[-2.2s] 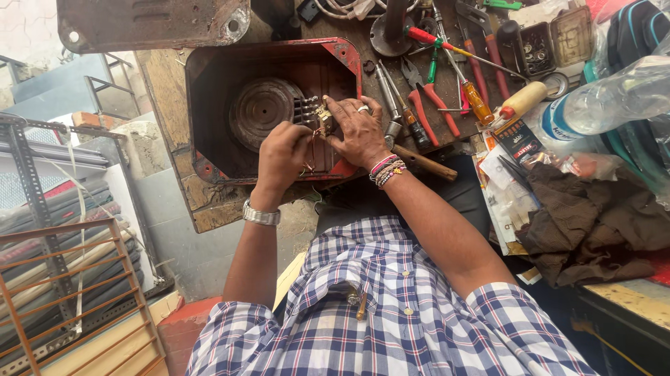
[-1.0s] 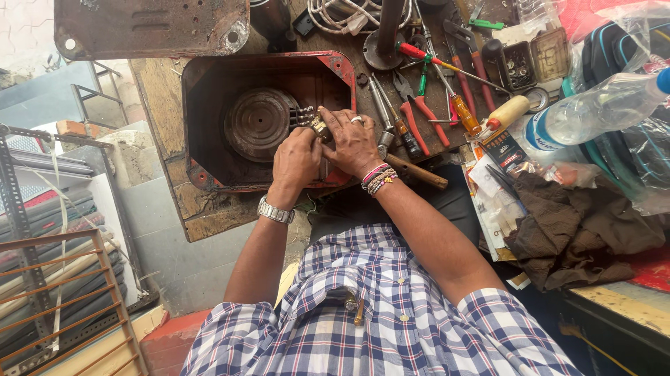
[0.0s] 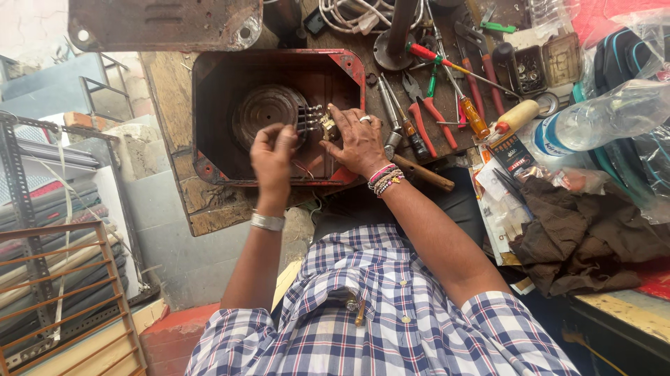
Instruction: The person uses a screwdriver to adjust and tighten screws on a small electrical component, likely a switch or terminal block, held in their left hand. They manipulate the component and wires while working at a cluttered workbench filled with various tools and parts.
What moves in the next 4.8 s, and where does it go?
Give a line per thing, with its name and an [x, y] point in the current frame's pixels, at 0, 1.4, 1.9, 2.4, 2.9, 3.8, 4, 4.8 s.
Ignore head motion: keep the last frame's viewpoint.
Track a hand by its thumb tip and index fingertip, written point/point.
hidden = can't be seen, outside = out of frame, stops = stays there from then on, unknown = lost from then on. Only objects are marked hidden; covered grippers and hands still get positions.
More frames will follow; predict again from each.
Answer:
small brass rotary switch with wires: [328, 125] [330, 129] [336, 131] [338, 136] stops
screwdriver with black and amber handle: [408, 125] [408, 125] [412, 126] [420, 125] [429, 136] [394, 178] [393, 179] [393, 165]
left hand: [289, 128]/[285, 124] [326, 123]/[321, 114] [332, 128]/[324, 124] [343, 139]/[330, 117] [343, 140]/[328, 111] [345, 141]/[339, 121] stops
right hand: [321, 145]/[333, 104] [419, 164]/[435, 143] [417, 156]/[428, 134] [430, 152]/[438, 132] [433, 153]/[443, 136] [398, 192]/[406, 179] [397, 193]/[405, 180] [400, 177]/[402, 159]

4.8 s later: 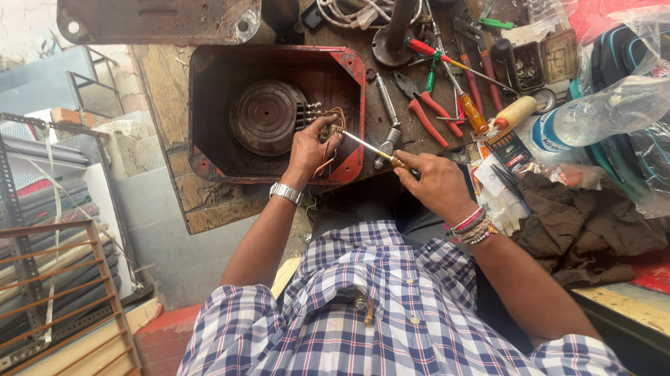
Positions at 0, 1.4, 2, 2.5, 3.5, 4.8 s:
right hand: [398, 171]/[399, 153] [401, 164]/[412, 141] [400, 170]/[420, 138] [403, 167]/[412, 145] [404, 161]/[411, 150] [414, 154]/[408, 154]

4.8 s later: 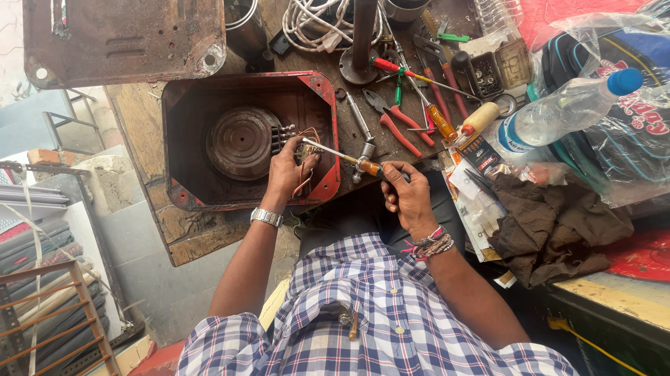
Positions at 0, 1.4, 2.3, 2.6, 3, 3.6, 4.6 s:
screwdriver with black and amber handle: [362, 164] [347, 162] [340, 159] [373, 176] [372, 177] [367, 177] [357, 171]
right hand: [390, 167]/[385, 167] [354, 177]/[360, 162] [337, 173]/[343, 156] [387, 188]/[391, 176] [386, 188]/[391, 178] [380, 190]/[383, 178] [369, 191]/[366, 172]

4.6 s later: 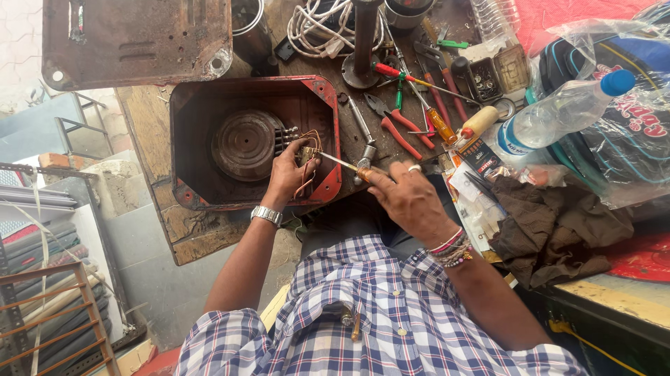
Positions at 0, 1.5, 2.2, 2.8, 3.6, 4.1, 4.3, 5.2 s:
right hand: [373, 191]/[370, 172] [371, 190]/[379, 161] [374, 184]/[380, 161] [372, 190]/[392, 155] [385, 179]/[396, 171] [388, 183]/[399, 176] [387, 183]/[398, 176] [369, 190]/[382, 179]

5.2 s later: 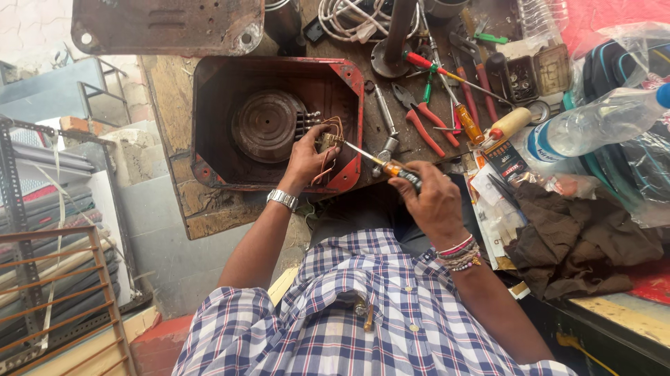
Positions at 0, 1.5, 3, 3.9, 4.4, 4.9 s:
screwdriver with black and amber handle: [387, 166] [390, 160] [393, 164] [450, 134] [434, 121] [413, 124]
left hand: [339, 150]/[329, 127] [339, 149]/[329, 127] [340, 150]/[328, 127] [337, 144]/[323, 127] [336, 147]/[316, 133] [339, 147]/[321, 133]
right hand: [393, 181]/[407, 171] [398, 183]/[417, 151] [406, 182]/[406, 170] [463, 157]/[470, 149] [436, 152]/[436, 135] [350, 141]/[353, 137]

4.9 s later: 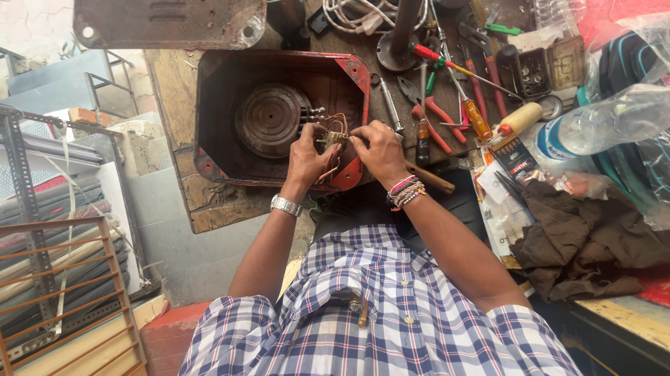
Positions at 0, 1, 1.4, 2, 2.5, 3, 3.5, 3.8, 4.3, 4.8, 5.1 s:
right hand: [352, 138]/[355, 135] [341, 125]/[347, 123] [340, 133]/[334, 125] [348, 125]/[357, 139] [345, 125]/[355, 139] [345, 123]/[349, 130] [344, 123]/[353, 123] [344, 121]/[349, 125] [346, 127]/[352, 122] [343, 135]/[352, 135] [341, 134]/[349, 135]

